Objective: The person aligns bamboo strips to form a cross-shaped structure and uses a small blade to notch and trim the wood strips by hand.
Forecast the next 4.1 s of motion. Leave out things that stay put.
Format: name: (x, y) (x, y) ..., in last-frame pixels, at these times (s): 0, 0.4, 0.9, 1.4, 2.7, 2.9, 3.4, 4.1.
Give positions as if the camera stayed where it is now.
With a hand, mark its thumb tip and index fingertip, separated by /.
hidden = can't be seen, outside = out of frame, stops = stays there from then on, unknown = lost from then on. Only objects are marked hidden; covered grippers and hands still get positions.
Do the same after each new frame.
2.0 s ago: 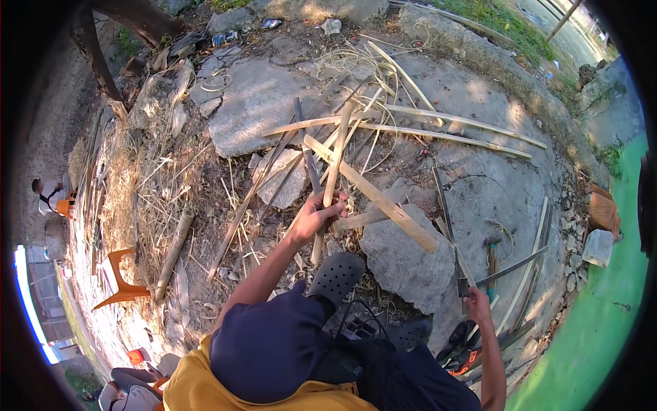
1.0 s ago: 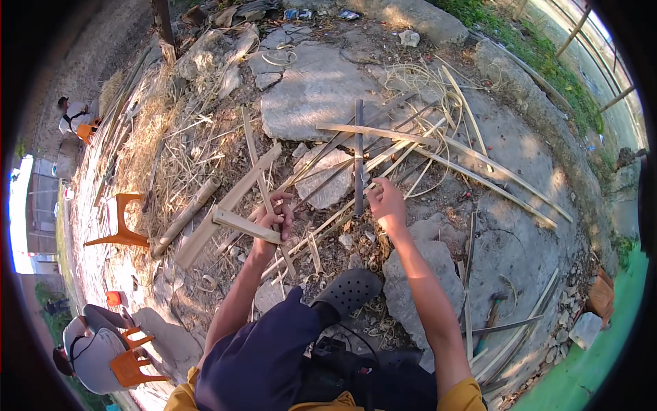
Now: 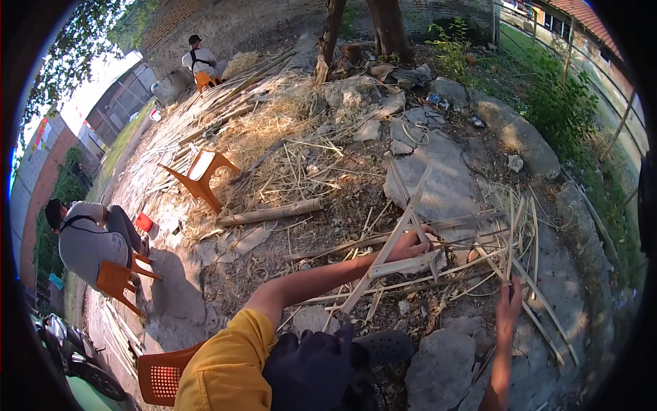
crossed bamboo frame: (407, 231) (476, 265) (474, 281) (445, 295) (441, 290) (441, 294) (440, 296) (440, 300)
crossed bamboo frame: (506, 252) (539, 349) (490, 396) (477, 388) (450, 388) stops
left hand: (430, 243)/(435, 234) (490, 283)/(492, 279) (483, 299)/(484, 294) (468, 304)/(475, 299) (432, 297)/(432, 302) (432, 299)/(431, 303) (433, 300)/(431, 303) (432, 305)/(433, 308)
right hand: (504, 282)/(508, 273) (500, 396)/(509, 388) (435, 402)/(448, 405) (417, 384)/(438, 384) (395, 386)/(415, 388) (396, 392)/(416, 393) (392, 395)/(413, 393) (399, 391)/(419, 386)

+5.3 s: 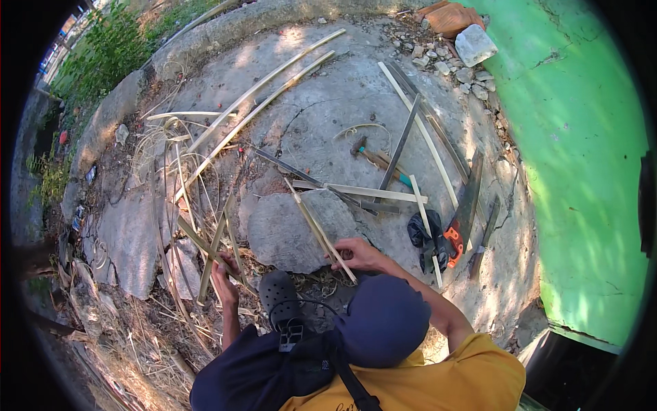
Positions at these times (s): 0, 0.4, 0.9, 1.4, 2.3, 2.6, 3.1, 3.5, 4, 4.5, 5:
crossed bamboo frame: (214, 250) (212, 250) (209, 252) (212, 250) (222, 243) (231, 246) (232, 247) (228, 247) (225, 250) (226, 254) (225, 261)
wide dark bamboo strip: (401, 142) (401, 142) (401, 142) (401, 142) (463, 53) (363, 136) (399, 208) (411, 203) (311, 224) (310, 236) (295, 242)
left hand: (218, 259)/(227, 254) (217, 260)/(225, 255) (214, 262)/(224, 255) (216, 261)/(225, 255) (247, 261)/(232, 244) (247, 263)/(236, 246) (250, 265)/(237, 242) (250, 265)/(231, 243) (244, 261)/(207, 234) (236, 273)/(219, 236) (216, 255)/(216, 243)
right hand: (335, 265)/(328, 252) (336, 264)/(328, 252) (341, 254)/(329, 240) (398, 175)/(402, 169) (418, 111)/(423, 93) (416, 177)/(411, 163) (443, 215)/(439, 213) (450, 211)/(447, 209) (390, 208)/(383, 197) (370, 226)/(364, 219) (372, 225)/(363, 217)

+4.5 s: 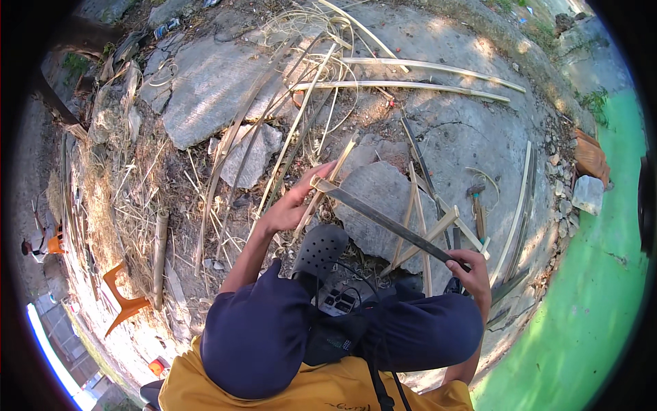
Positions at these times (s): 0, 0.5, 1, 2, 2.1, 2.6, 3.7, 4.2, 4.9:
crossed bamboo frame: (324, 185) (323, 192) (332, 183) (334, 180) (333, 178) (337, 180) (248, 146) (261, 159) (259, 164)
crossed bamboo frame: (419, 234) (419, 234) (419, 234) (419, 234) (419, 234) (419, 234) (500, 248) (522, 239) (508, 248)
wide dark bamboo strip: (392, 225) (391, 226) (391, 225) (400, 229) (399, 227) (402, 230) (367, 185) (343, 164) (345, 178)
left hand: (317, 207)/(334, 165) (320, 181)/(326, 169) (322, 185)/(327, 175) (323, 183)/(326, 172) (324, 183)/(328, 172) (332, 178)/(343, 166) (217, 144)/(244, 135) (235, 147)/(259, 143) (254, 157)/(278, 151)
right hand: (448, 262)/(447, 252) (450, 263)/(448, 251) (447, 259)/(448, 241) (429, 257)/(432, 241) (427, 254)/(434, 239) (428, 257)/(437, 240) (511, 281)/(531, 257) (517, 264)/(512, 260) outside

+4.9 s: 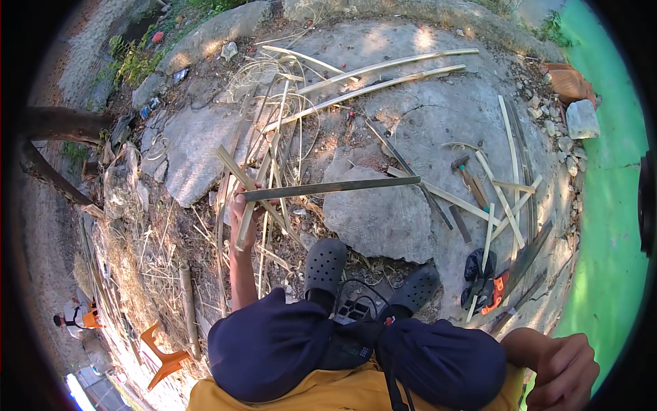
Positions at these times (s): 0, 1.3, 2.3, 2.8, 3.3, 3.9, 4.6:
crossed bamboo frame: (253, 190) (275, 186) (282, 166) (333, 165) (347, 176) stops
wide dark bamboo strip: (333, 187) (354, 184) (359, 205) (328, 212) (348, 228) stops
left hand: (245, 183)/(268, 177) (256, 181)/(278, 175) (258, 196)/(288, 167) (330, 182)/(322, 163) (340, 198)/(334, 180) (326, 207)/(334, 179) (325, 195)/(336, 182)

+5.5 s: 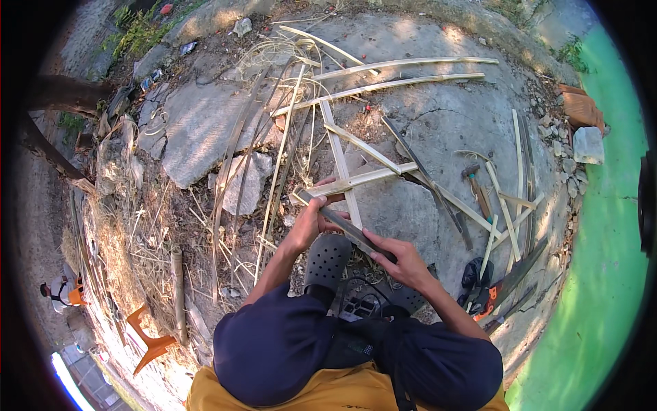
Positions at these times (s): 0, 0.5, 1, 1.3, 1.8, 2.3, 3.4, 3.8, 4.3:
crossed bamboo frame: (350, 171) (353, 163) (364, 164) (366, 165) (365, 166) (344, 166) (358, 171) (387, 186) (386, 184)
wide dark bamboo strip: (346, 226) (342, 231) (344, 235) (345, 237) (348, 240) (436, 184) (491, 223) stops
short dark bamboo piece: (464, 231) (464, 231) (464, 231) (464, 231) (464, 231) (467, 234) (471, 239) (432, 228) (392, 232)
left hand: (322, 196)/(331, 179) (320, 198)/(330, 175) (325, 205)/(334, 178) (327, 206)/(338, 179) (330, 206)/(341, 180) (297, 190)/(319, 176) (333, 201)/(340, 179) (369, 208)/(374, 190) (348, 229)/(352, 207)
right hand: (373, 253)/(366, 227) (373, 255)/(369, 224) (373, 257)/(368, 242) (373, 257)/(369, 245) (372, 255)/(368, 245) (435, 212)/(434, 200) (465, 235)/(473, 231) (437, 236)/(441, 223) (399, 239)/(402, 227)

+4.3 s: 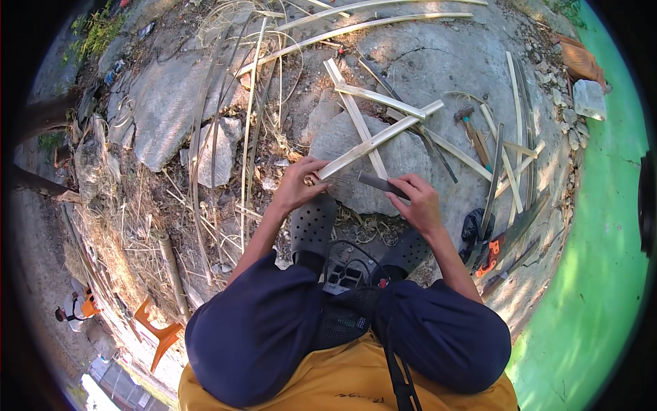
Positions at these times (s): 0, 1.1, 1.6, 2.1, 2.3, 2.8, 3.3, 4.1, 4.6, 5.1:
crossed bamboo frame: (371, 132) (374, 132) (373, 130) (373, 130) (372, 130) (372, 127) (357, 117) (368, 121) stops
short dark bamboo piece: (382, 185) (368, 182) (367, 178) (375, 180) (397, 171) (450, 184) (447, 192) stops
long thin dark bamboo strip: (413, 120) (413, 120) (413, 120) (413, 120) (413, 120) (413, 120) (443, 112) (391, 189) (394, 182) (406, 176)
left hand: (332, 185)/(335, 160) (341, 187)/(343, 170) (336, 178)/(338, 165) (341, 181)/(344, 163) (347, 189)/(344, 152) (340, 186)/(340, 164) (329, 180)/(328, 159) (329, 175)/(331, 159) stops
right hand: (390, 193)/(392, 179) (393, 190)/(395, 174) (393, 192)/(396, 172) (393, 192)/(397, 177) (416, 188)/(422, 174) (461, 188)/(467, 176) (463, 166)/(466, 163) (471, 191)/(468, 187) (454, 184)/(457, 168) (406, 179)/(403, 170)

